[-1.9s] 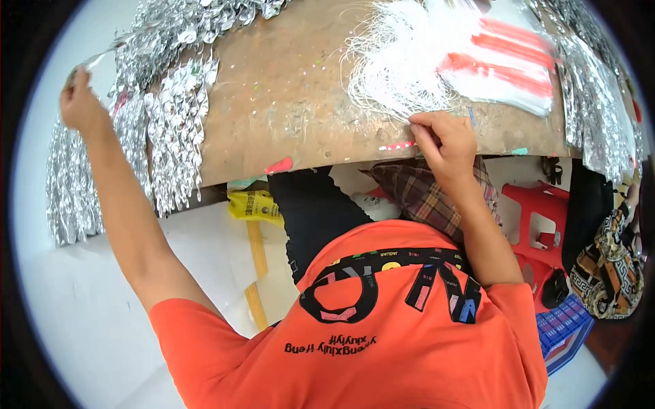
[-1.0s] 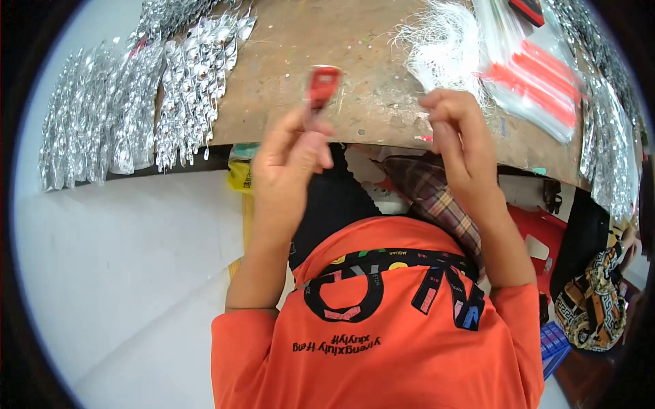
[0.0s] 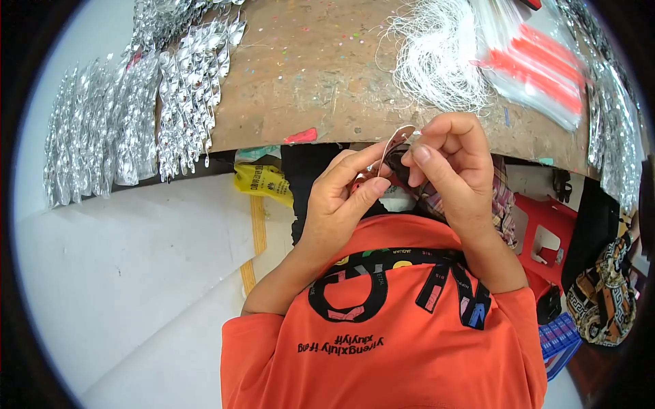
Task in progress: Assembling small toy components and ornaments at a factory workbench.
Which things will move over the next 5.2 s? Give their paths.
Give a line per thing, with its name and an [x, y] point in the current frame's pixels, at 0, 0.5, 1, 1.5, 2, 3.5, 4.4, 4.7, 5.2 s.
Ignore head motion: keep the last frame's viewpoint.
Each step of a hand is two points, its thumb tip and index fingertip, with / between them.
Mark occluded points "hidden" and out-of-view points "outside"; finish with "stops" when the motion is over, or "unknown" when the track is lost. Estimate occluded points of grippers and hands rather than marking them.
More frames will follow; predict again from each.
silver twisted metal ornament: [377, 166] [378, 174] [382, 180] [388, 166] [388, 161] [394, 167] [393, 163] [398, 169] [386, 163]
thin white string: [395, 132] [402, 155] [398, 175] [391, 158] [391, 156] [396, 166] [394, 160] [390, 171] [393, 153]
left hand: [382, 186]/[381, 145] [386, 190]/[389, 157] [390, 188]/[394, 153] [378, 172]/[381, 141] [375, 168]/[377, 138] [384, 180]/[382, 142] [381, 174]/[379, 138] [385, 182]/[381, 141] [372, 166]/[375, 138]
right hand: [423, 149]/[429, 128] [422, 154]/[417, 135] [414, 174]/[405, 158] [413, 169]/[408, 141] [410, 169]/[405, 140] unknown

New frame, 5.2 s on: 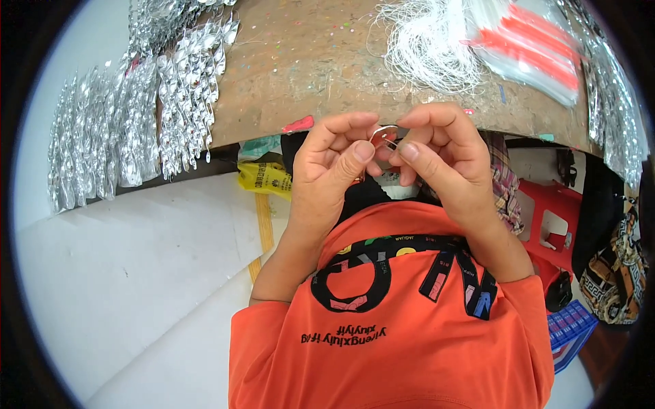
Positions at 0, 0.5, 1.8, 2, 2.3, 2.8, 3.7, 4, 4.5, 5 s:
silver twisted metal ornament: [381, 141] [383, 135] [389, 145] [388, 143] [392, 142] [389, 141] [393, 143] [395, 143] [390, 147] [385, 143]
thin white string: [387, 130] [388, 134] [395, 140] [394, 137] [394, 139] [394, 144] [393, 138] [389, 140] [394, 141] [405, 146]
left hand: [366, 144]/[368, 118] [368, 147]/[363, 116] [377, 134]/[382, 132] [370, 128]/[382, 131] [372, 127]/[383, 127] [375, 142]/[375, 128] [383, 137]/[386, 130] [385, 144]/[383, 135] [380, 138]/[377, 132] [395, 144]/[398, 127]
right hand: [411, 149]/[402, 123] [409, 144]/[405, 118] [410, 141]/[403, 128] [413, 132]/[400, 121] [396, 153]/[389, 121] [406, 151]/[397, 119] [406, 148]/[394, 124] [410, 145]/[397, 120] [408, 148]/[395, 126] [409, 140]/[405, 134]

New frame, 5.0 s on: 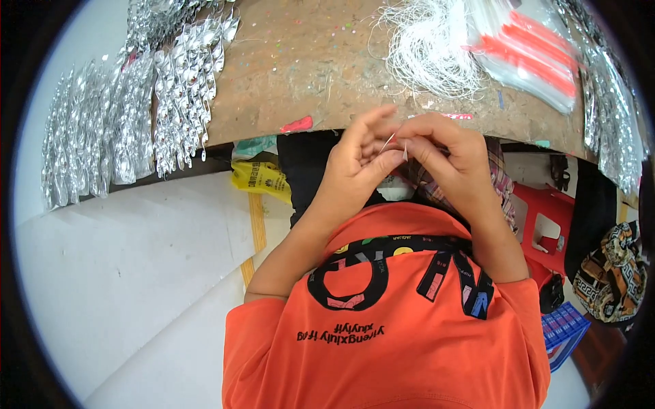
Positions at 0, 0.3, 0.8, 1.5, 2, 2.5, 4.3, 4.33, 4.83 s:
silver twisted metal ornament: [385, 146] [311, 186] [333, 168] [366, 147] [305, 204] [369, 166] [304, 161] [304, 160] [296, 162]
thin white string: [405, 149] [385, 150] [375, 147] [371, 144] [381, 151] [387, 154] [407, 117] [408, 116] [400, 119]
left hand: [395, 147]/[398, 131] [368, 159]/[377, 131] [338, 176]/[347, 147] [369, 160]/[371, 135] [377, 170]/[367, 112] [375, 171]/[383, 164] [390, 123]/[394, 125] [389, 121]/[392, 124] [375, 119]/[378, 120]
right hand: [409, 144]/[405, 137] [409, 149]/[404, 149] [403, 129]/[401, 133] [399, 145]/[390, 127] [402, 138]/[399, 133] [401, 141]/[394, 147] [422, 104]/[412, 96] [426, 103]/[417, 94] [418, 125]/[412, 112]

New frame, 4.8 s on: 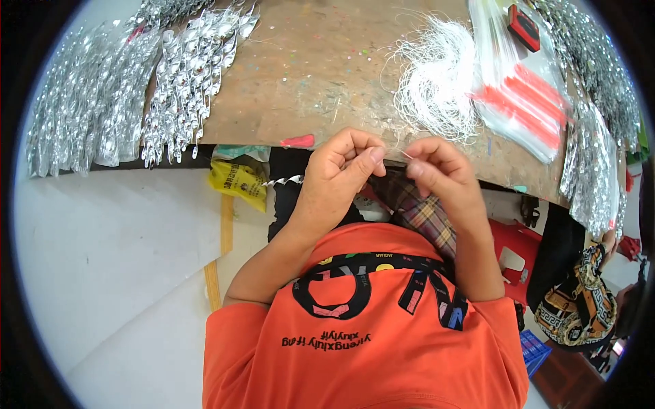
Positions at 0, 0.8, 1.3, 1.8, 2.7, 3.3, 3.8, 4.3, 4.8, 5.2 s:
silver twisted metal ornament: [297, 179] [297, 182] [299, 186] [294, 188] [292, 191] [288, 195] [293, 193] [298, 191] stops
thin white string: [401, 154] [401, 157] [397, 167] [395, 164] [392, 163] [394, 172] [393, 165] [396, 171] stops
left hand: [380, 151]/[382, 152] [380, 167]/[381, 162] [383, 172]/[386, 165] [383, 168]/[389, 160] [380, 167]/[383, 164] [380, 169]/[382, 166] [382, 163]/[384, 163] [388, 175]/[389, 172] [384, 171]/[388, 171] [387, 177]/[390, 177]
right hand: [416, 162]/[412, 148] [427, 149]/[423, 138] [411, 163]/[408, 156] [405, 169]/[406, 164] [403, 170]/[405, 160] [399, 174]/[399, 164] [405, 172]/[404, 157] [407, 169]/[405, 165] [412, 168]/[406, 160] [407, 174]/[403, 171]

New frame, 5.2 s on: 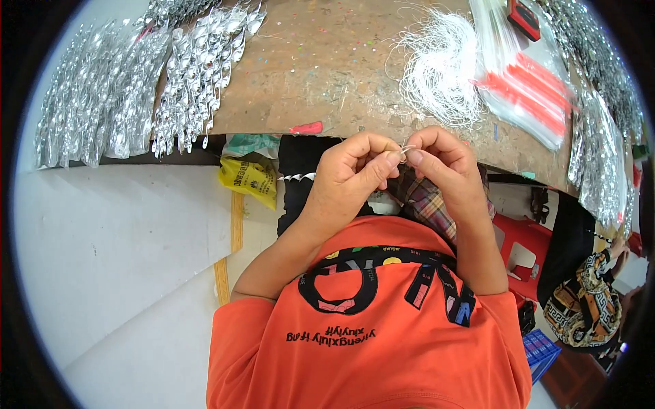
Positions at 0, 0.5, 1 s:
right hand: [414, 155]/[410, 152] [410, 156]/[411, 149] [419, 149]/[417, 141]

